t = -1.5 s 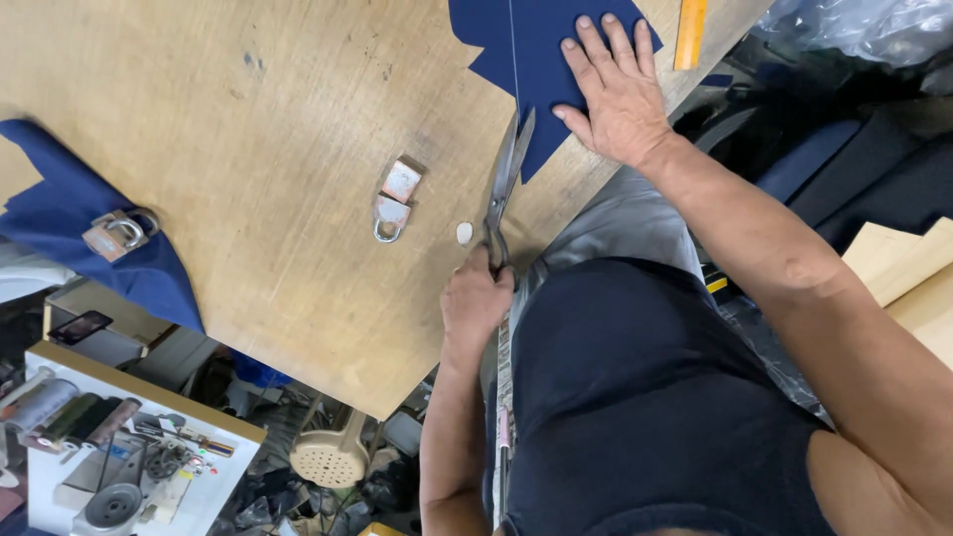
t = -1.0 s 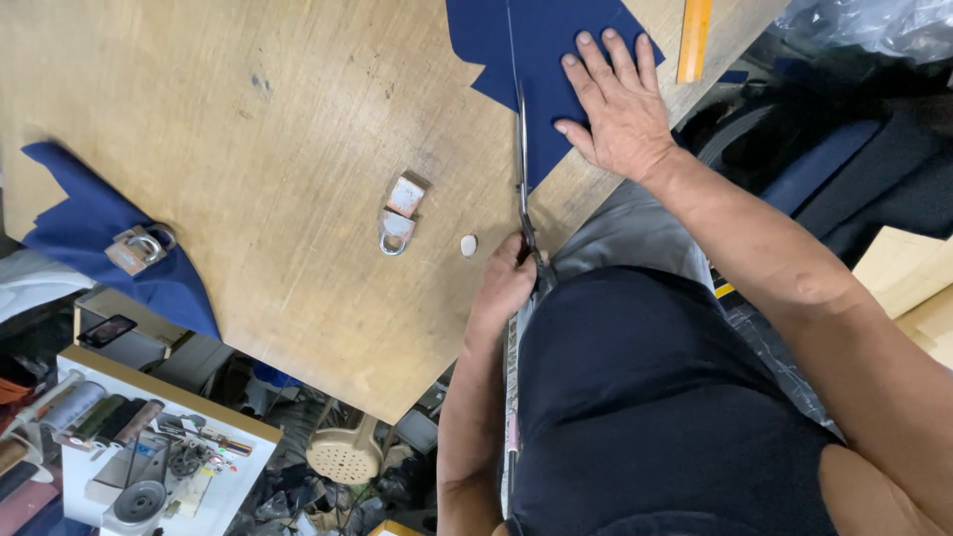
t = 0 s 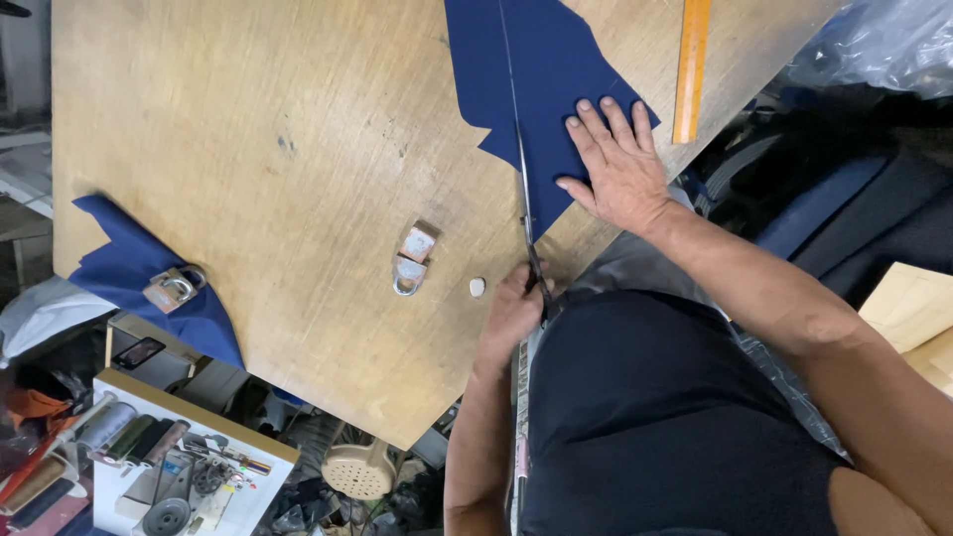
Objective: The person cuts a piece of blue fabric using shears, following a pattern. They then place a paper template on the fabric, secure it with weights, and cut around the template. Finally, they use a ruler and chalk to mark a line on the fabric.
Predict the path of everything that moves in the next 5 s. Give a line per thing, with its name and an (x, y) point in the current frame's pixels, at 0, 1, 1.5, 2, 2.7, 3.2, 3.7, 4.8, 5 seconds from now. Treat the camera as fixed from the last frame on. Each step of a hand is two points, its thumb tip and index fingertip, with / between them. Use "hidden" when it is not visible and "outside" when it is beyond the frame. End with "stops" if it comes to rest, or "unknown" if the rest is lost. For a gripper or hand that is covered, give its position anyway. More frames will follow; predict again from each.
large metal shears: (527, 226) (521, 145) (508, 91) (494, 37) (489, 5) outside (466, 271) (417, 301) (386, 295)
notched blue fabric offcut: (481, 74) (481, 74) (481, 74) (481, 74) (481, 74) (483, 76) (566, 45) hidden hidden
orange ruler: (691, 67) (691, 67) (691, 67) (691, 67) (691, 67) (691, 67) (691, 67) outside (716, 2)
left hand: (547, 280)/(551, 265) (540, 240)/(540, 241) (522, 209)/(540, 206) (518, 181)/(537, 182) (512, 158)/(539, 144) (517, 154)/(527, 155) (492, 323)/(481, 315) (431, 327)/(419, 329) (417, 322)/(402, 320)
right hand: (557, 180)/(570, 119) (538, 56)/outside outside outside outside outside (609, 68)/(618, 67) (673, 119)/(710, 99) (700, 118)/(726, 92)

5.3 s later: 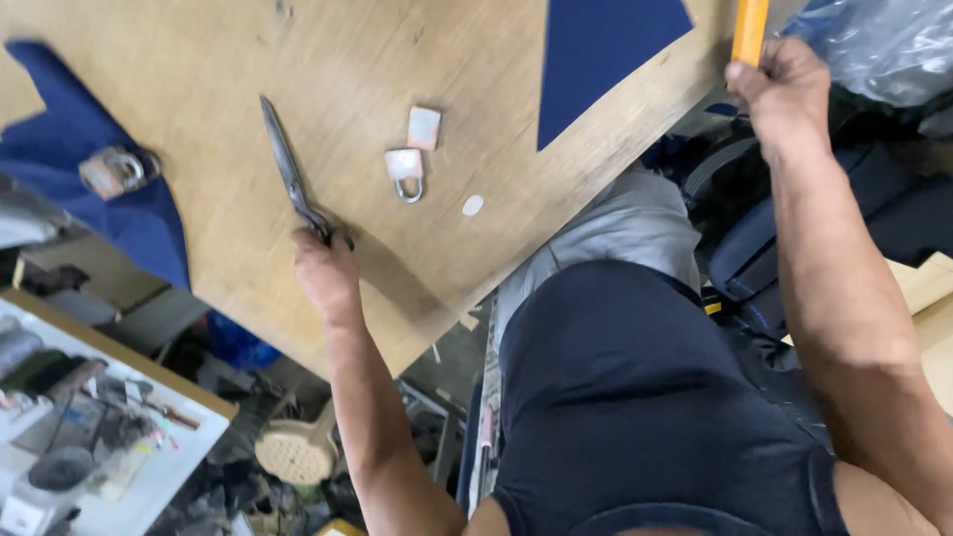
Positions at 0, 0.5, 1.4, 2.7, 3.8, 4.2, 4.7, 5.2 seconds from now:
large metal shears: (295, 185) (324, 200) stops
orange ruler: (750, 30) (386, 208) (538, 69) (551, 4) outside outside (561, 3) outside
white tailor's chalk: (472, 205) (472, 205) (666, 9) outside outside outside outside outside
left hand: (337, 234)/(319, 237) (446, 236)/(451, 227) (554, 167)/(546, 160) (539, 118)/(535, 106) outside outside (555, 112)/(546, 108) (546, 98)/(537, 98)
right hand: (732, 64)/(745, 60) (496, 258)/(492, 252) (667, 14)/(654, 9) outside outside outside outside outside

